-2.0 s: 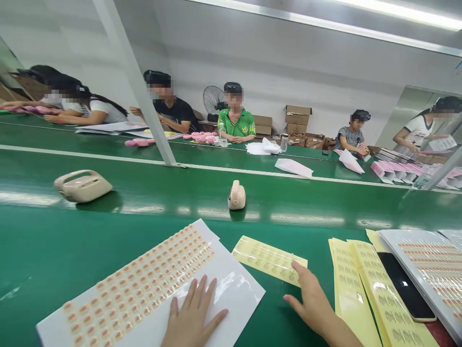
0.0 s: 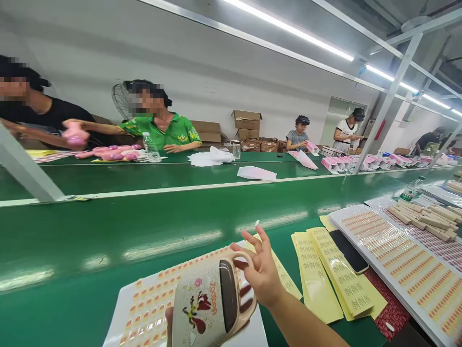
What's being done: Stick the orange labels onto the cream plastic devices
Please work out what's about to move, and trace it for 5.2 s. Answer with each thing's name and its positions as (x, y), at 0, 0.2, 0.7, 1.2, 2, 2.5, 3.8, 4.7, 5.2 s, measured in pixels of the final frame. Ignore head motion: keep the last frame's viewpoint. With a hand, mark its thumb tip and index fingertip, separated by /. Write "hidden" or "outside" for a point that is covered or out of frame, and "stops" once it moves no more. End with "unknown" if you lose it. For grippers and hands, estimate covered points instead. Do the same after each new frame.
cream plastic device with handle: (209, 299) (200, 308) (196, 300) (200, 299) (200, 265) (216, 260) (202, 256) stops
left hand: (173, 314)/(215, 272) (155, 324)/(199, 279) (178, 309)/(181, 289) (178, 310)/(190, 287) (194, 252)/(202, 245) (215, 247)/(209, 237) (189, 248)/(200, 242) (222, 253)/(198, 233) (212, 251)/(198, 232)
right hand: (243, 266)/(256, 227) (256, 266)/(259, 239) (269, 252)/(270, 247) (268, 228)/(270, 229) (252, 234)/(255, 238) (232, 254)/(240, 256) (264, 233)/(266, 236) (208, 290)/(230, 234) (207, 290)/(231, 234)

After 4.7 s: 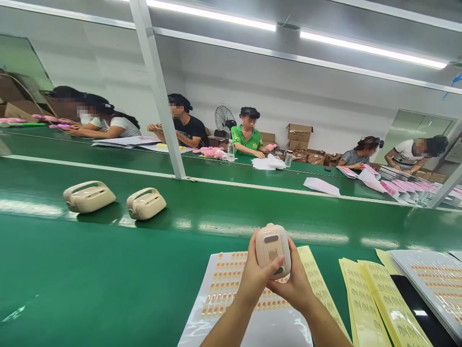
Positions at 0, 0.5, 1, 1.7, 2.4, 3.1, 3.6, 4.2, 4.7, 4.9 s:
cream plastic device with handle: (273, 252) (272, 252) (237, 253) (244, 271) (246, 276) (247, 278) (247, 280) (266, 303) stops
left hand: (282, 253)/(261, 228) (275, 248)/(261, 227) (219, 251)/(231, 238) (226, 270)/(238, 257) (231, 274)/(242, 259) (232, 273)/(244, 261) (235, 273)/(244, 262) (267, 332)/(263, 275) (263, 332)/(258, 279) (261, 328)/(255, 277)
right hand: (263, 282)/(284, 237) (262, 282)/(285, 238) (293, 250)/(288, 242) (287, 254)/(284, 259) (258, 273)/(261, 279) (260, 278)/(261, 283) (284, 257)/(286, 255) (278, 287)/(278, 272) (276, 292)/(275, 278) (276, 288)/(272, 281)

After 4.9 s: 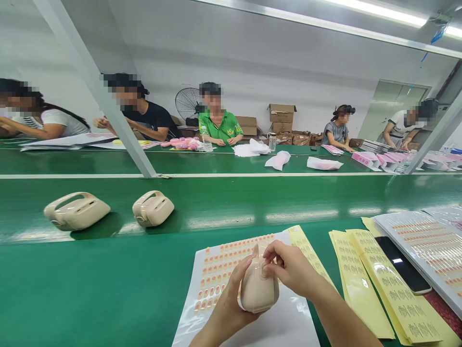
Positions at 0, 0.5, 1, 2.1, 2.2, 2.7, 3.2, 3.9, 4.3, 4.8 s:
cream plastic device with handle: (259, 283) (257, 282) (256, 281) (231, 267) (230, 267) (218, 267) (215, 270) (222, 268) (223, 263) (232, 270)
left hand: (260, 305)/(248, 262) (263, 300)/(249, 259) (261, 305)/(244, 260) (219, 261)/(236, 254) (218, 260)/(234, 253) (201, 269)/(210, 250) (200, 280)/(207, 258) (200, 278)/(207, 262) (205, 274)/(212, 257) (215, 273)/(229, 257)
right hand: (269, 269)/(264, 263) (277, 277)/(258, 255) (261, 281)/(254, 244) (255, 268)/(247, 267) (256, 267)/(246, 266) (254, 265)/(250, 257) (248, 262)/(252, 256) (243, 267)/(255, 266) (250, 267)/(256, 267) (249, 268)/(254, 270)

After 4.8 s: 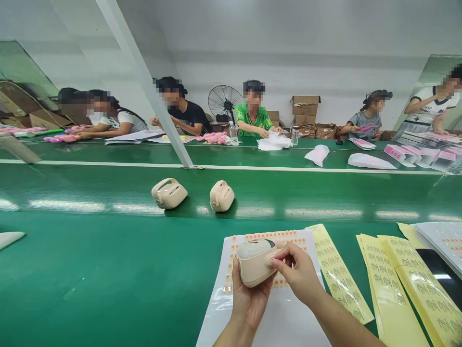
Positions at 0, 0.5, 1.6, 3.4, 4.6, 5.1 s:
cream plastic device with handle: (257, 262) (259, 270) (260, 270) (376, 198) stops
cream plastic device with handle: (222, 197) (222, 197) (222, 197) (258, 257) (277, 269) (264, 260)
left hand: (240, 260)/(253, 247) (240, 261)/(253, 247) (244, 259)/(252, 243) (234, 266)/(248, 249) (258, 258)/(272, 250) (257, 256)/(255, 244)
right hand: (272, 261)/(276, 265) (274, 262)/(278, 265) (283, 242)/(283, 254) (278, 243)/(273, 257) (319, 227)/(320, 231) (307, 228)/(309, 232)

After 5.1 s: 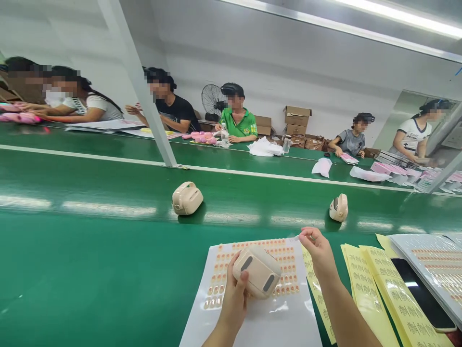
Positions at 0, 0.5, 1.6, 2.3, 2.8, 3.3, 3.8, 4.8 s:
cream plastic device with handle: (257, 271) (257, 271) (248, 269) (250, 272) (245, 269) (227, 261) (233, 260) (240, 264)
left hand: (245, 266)/(241, 253) (246, 265)/(240, 252) (237, 263)/(236, 255) (239, 269)/(226, 256) (227, 260)/(232, 252) (200, 264)/(223, 242) (207, 260)/(223, 242) (218, 263)/(232, 250)
right hand: (297, 238)/(298, 241) (267, 265)/(268, 268) (280, 254)/(278, 255) (267, 273)/(263, 279) (295, 248)/(291, 248) (301, 234)/(297, 231) (283, 242)/(277, 244) (253, 259)/(256, 263)

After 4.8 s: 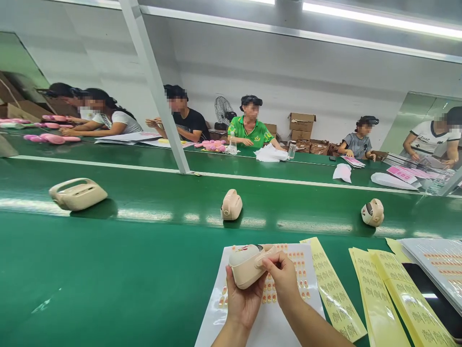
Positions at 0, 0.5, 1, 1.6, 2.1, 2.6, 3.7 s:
cream plastic device with handle: (250, 265) (251, 265) (251, 266) (258, 268) (281, 290) (281, 291) (278, 288)
left hand: (229, 264)/(242, 252) (232, 268)/(245, 254) (231, 268)/(248, 254) (240, 268)/(253, 256) (282, 313)/(277, 269) (282, 314)/(279, 273) (280, 312)/(275, 267)
right hand: (262, 261)/(265, 265) (266, 259)/(266, 267) (273, 249)/(277, 249) (277, 265)/(282, 253) (291, 274)/(283, 261) (290, 277)/(282, 265) (293, 280)/(278, 260)

